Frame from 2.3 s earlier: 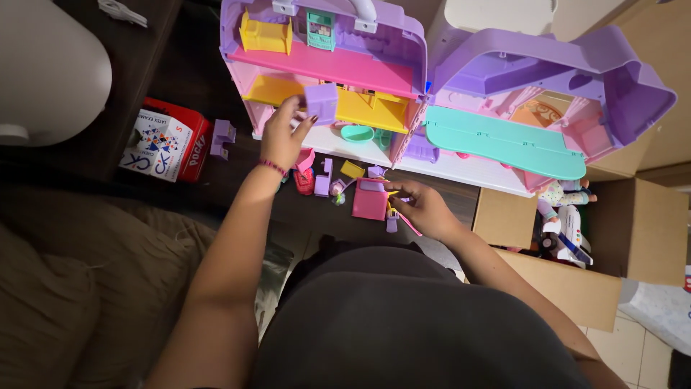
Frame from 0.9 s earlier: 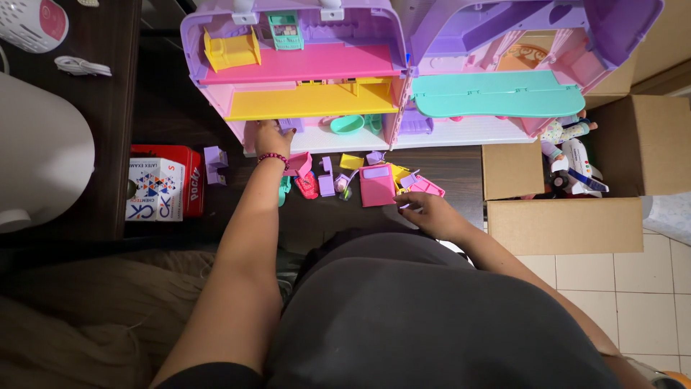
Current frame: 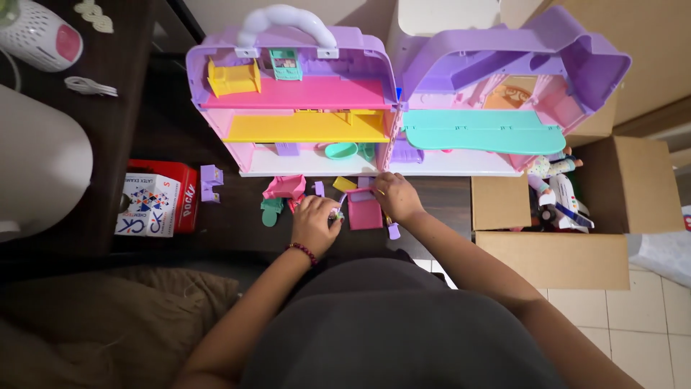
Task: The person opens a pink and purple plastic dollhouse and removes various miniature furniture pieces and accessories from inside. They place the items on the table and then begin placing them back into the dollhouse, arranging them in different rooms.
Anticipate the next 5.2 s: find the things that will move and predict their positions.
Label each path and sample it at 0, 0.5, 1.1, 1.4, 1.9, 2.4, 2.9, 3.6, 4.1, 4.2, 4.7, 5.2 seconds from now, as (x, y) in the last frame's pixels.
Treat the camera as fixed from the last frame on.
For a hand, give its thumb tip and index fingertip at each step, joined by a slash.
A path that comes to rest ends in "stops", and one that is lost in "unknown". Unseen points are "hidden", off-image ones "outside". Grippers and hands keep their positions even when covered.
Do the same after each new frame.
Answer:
pink toy bed with purple pillow: (365, 209) (370, 197) (420, 194) (467, 164) (521, 123) (521, 120) (534, 120) (541, 120) (535, 121) (535, 121) (535, 121) (541, 124)
left hand: (339, 218)/(337, 208) (371, 227)/(350, 188) (422, 214)/(401, 174) (460, 187)/(445, 138) (504, 144)/(494, 114) (508, 140)/(497, 117) (518, 143)/(507, 118) (525, 139)/(519, 113) (503, 162)/(499, 130) (478, 181)/(476, 148) (362, 232)/(356, 201) (357, 230)/(354, 201)
right hand: (375, 193)/(374, 188) (394, 186)/(396, 183) (452, 191)/(455, 191) (507, 173)/(509, 170) (565, 128)/(568, 130) (560, 132)/(566, 127) (578, 133)/(583, 127) (589, 135)/(597, 125) (576, 163)/(582, 153) (571, 167)/(581, 157) (433, 220)/(429, 203) (564, 135)/(570, 122)

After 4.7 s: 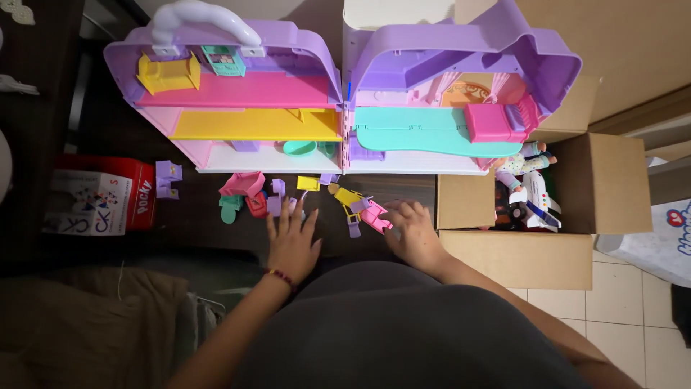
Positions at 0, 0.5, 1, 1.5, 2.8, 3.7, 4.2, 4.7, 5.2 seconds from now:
pink toy bed with purple pillow: (499, 121) (506, 128) (501, 130) (513, 170) (452, 166) (459, 167) (459, 167) (459, 167) (461, 172)
flat pink rectangular toy panel: (375, 216) (375, 216) (375, 216) (375, 216) (375, 216) (375, 216) (375, 216) (379, 222) (390, 217)
left hand: (321, 242)/(314, 210) (313, 240)/(309, 210) (403, 152)/(413, 138) (408, 121)/(407, 112) (374, 209)/(382, 195) (333, 242)/(338, 229) (314, 257)/(311, 232) (277, 236)/(252, 220) (339, 210)/(335, 190)
right hand: (390, 230)/(385, 213) (524, 143)/(529, 128) (533, 141)/(537, 125) (557, 178)/(556, 164) (473, 183)/(481, 167) (469, 201)/(483, 181) (387, 231)/(392, 211) (379, 238)/(391, 220) (479, 180)/(487, 170)

